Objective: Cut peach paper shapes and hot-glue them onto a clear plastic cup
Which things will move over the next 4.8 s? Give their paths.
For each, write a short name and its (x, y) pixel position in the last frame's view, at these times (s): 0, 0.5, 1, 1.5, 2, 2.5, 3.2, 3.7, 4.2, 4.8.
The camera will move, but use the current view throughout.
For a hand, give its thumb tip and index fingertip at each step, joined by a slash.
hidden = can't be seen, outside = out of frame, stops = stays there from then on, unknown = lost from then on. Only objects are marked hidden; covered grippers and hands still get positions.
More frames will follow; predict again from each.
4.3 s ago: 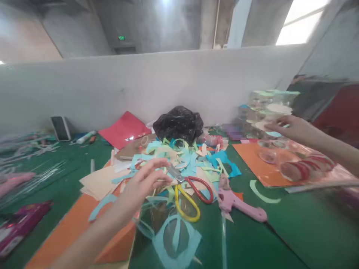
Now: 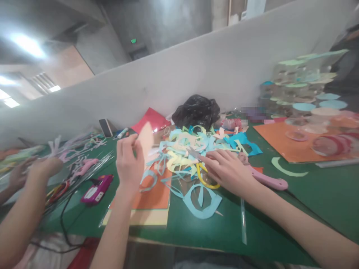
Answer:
peach paper piece: (146, 139) (199, 155) (204, 156) (207, 153) (208, 152) (210, 150) (208, 156) (205, 152) (207, 154) (207, 157)
left hand: (140, 142)/(138, 135) (190, 145)/(187, 139) (201, 153)/(204, 152) (203, 157)/(203, 159) (205, 157)/(206, 160) (200, 153)/(204, 155) (200, 153)/(201, 155) (206, 157)/(205, 158) (209, 161)/(207, 162) (211, 162)/(210, 166)
right hand: (208, 165)/(203, 159) (216, 158)/(207, 149) (212, 157)/(212, 153) (214, 151)/(215, 142) (207, 156)/(209, 158) (213, 150)/(212, 145) (213, 155)/(210, 145) (210, 156)/(210, 160) (211, 153)/(215, 152) (208, 155)/(209, 154)

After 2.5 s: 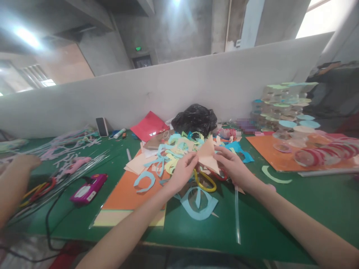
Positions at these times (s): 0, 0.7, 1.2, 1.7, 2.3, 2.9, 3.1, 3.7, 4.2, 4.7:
peach paper piece: (208, 155) (206, 160) (204, 157) (206, 159) (206, 162) (210, 164) (210, 164) (211, 162) stops
left hand: (200, 157)/(202, 160) (199, 158)/(200, 159) (205, 161)/(204, 162) (207, 166)/(205, 166) (210, 166)/(208, 170) (210, 169)/(205, 175) (209, 169)/(205, 175) (211, 167)/(207, 176) (213, 168)/(210, 178) (214, 167)/(212, 173)
right hand: (212, 155)/(210, 151) (211, 160)/(209, 150) (209, 160)/(208, 165) (210, 157)/(213, 158) (207, 159)/(207, 159) (209, 157)/(211, 166) (208, 158)/(211, 167) (212, 155)/(214, 162) (211, 155)/(214, 162) (210, 156)/(212, 161)

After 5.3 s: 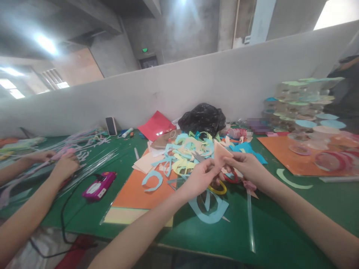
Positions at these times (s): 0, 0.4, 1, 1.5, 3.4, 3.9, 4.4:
peach paper piece: (221, 155) (220, 155) (211, 160) (194, 149) (185, 142) (192, 141) (194, 140)
red and yellow handled scissors: (220, 184) (220, 184) (220, 184) (213, 177) hidden (216, 166) (214, 167)
left hand: (225, 166)/(221, 172) (225, 166)/(221, 172) (214, 161)/(213, 164) (198, 150)/(196, 155) (190, 144)/(185, 148) (193, 146)/(192, 147) (192, 145)/(192, 146)
right hand: (220, 159)/(227, 168) (225, 152)/(236, 170) (216, 161)/(219, 175) (213, 177)/(215, 170) unknown

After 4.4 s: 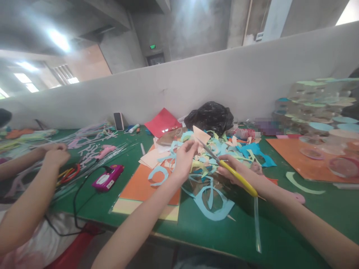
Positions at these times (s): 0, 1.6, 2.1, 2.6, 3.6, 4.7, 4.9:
peach paper piece: (201, 137) (206, 143) (209, 144) (210, 147) (213, 149) (202, 141) (217, 146)
red and yellow handled scissors: (223, 164) (226, 164) (227, 165) (227, 165) (227, 164) (244, 154) (247, 152)
left hand: (199, 142)/(199, 144) (205, 147)/(203, 154) (208, 149)/(205, 155) (210, 150)/(208, 157) (212, 150)/(209, 158) (212, 156)/(213, 149) (226, 160)/(223, 153)

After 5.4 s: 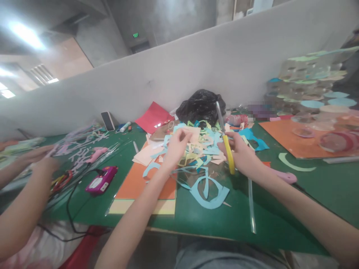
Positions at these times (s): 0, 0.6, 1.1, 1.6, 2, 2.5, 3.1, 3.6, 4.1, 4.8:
peach paper piece: (192, 134) (193, 141) (203, 145) (206, 143) (205, 142) (215, 148) (213, 153) (211, 154) (208, 153) (210, 156)
red and yellow handled scissors: (226, 142) (213, 164) (218, 167) stops
left hand: (193, 134)/(192, 137) (193, 139)/(194, 140) (206, 145)/(204, 142) (211, 148)/(209, 140) (207, 145)/(207, 143) (206, 151)/(204, 139) (205, 143)/(201, 150) (204, 144)/(202, 148) (199, 140)/(199, 146) (197, 140)/(198, 151)
right hand: (215, 144)/(221, 137) (213, 156)/(214, 154) (208, 155)/(210, 148) (208, 154)/(208, 147) (212, 148)/(207, 153) (220, 135)/(218, 152) (211, 148)/(215, 155) (212, 147)/(219, 158) (210, 148)/(221, 160) (228, 111)/(232, 114)

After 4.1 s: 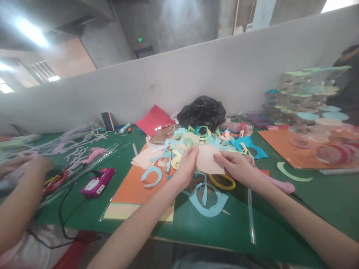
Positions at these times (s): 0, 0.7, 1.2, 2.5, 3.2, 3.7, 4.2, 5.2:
peach paper piece: (209, 159) (211, 162) (214, 165) (200, 152) (204, 156) (207, 159) (208, 159) (196, 144)
translucent plastic cup: hidden hidden hidden (219, 139) (236, 111) hidden hidden hidden
left hand: (201, 146)/(200, 152) (199, 146)/(199, 156) (203, 149)/(203, 159) (189, 142)/(191, 148) (195, 145)/(198, 152) (197, 146)/(200, 155) (199, 146)/(202, 154) (184, 139)/(188, 139)
right hand: (212, 154)/(222, 167) (228, 118)/(232, 121) unknown

